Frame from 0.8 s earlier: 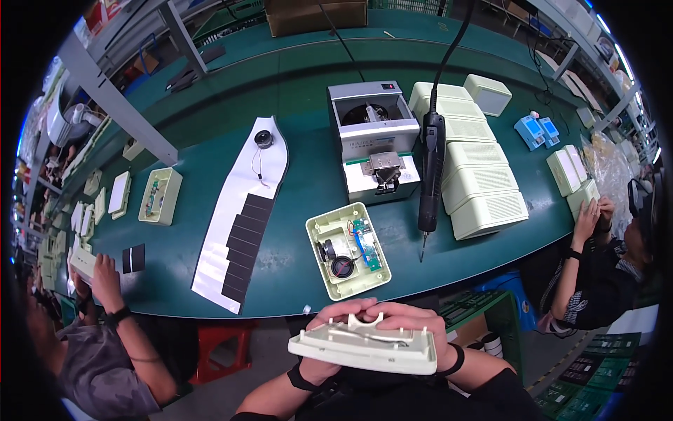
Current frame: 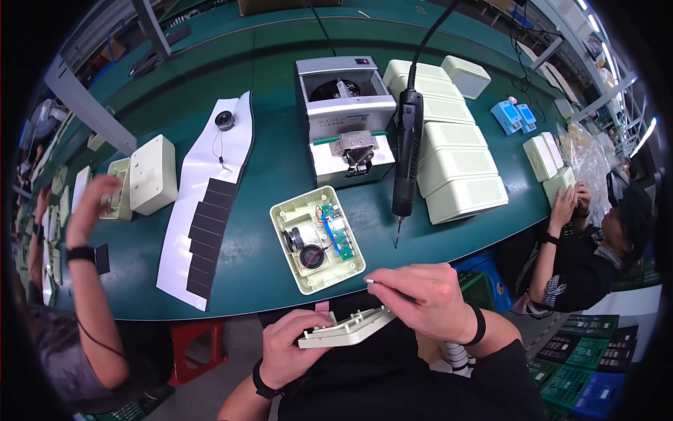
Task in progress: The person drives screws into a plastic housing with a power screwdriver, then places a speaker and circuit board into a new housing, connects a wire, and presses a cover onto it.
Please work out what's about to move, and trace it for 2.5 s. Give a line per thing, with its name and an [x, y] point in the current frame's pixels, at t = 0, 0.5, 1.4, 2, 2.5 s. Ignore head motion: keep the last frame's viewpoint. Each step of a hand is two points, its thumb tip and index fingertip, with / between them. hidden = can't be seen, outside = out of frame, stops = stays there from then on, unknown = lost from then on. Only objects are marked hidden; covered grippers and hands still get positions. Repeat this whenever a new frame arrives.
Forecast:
pale green plastic housing cover with attached wire: [346, 329] [347, 329] [358, 323] [361, 326] [334, 276]
left hand: [331, 338]/[328, 321] [332, 340]/[325, 328] [344, 342]/[337, 328] [345, 342]/[333, 328] [321, 276]/[307, 256]
right hand: [374, 288]/[375, 281] [358, 247]/[365, 249] [358, 242]/[372, 245] [355, 231]/[369, 230] [361, 320]/[321, 246]

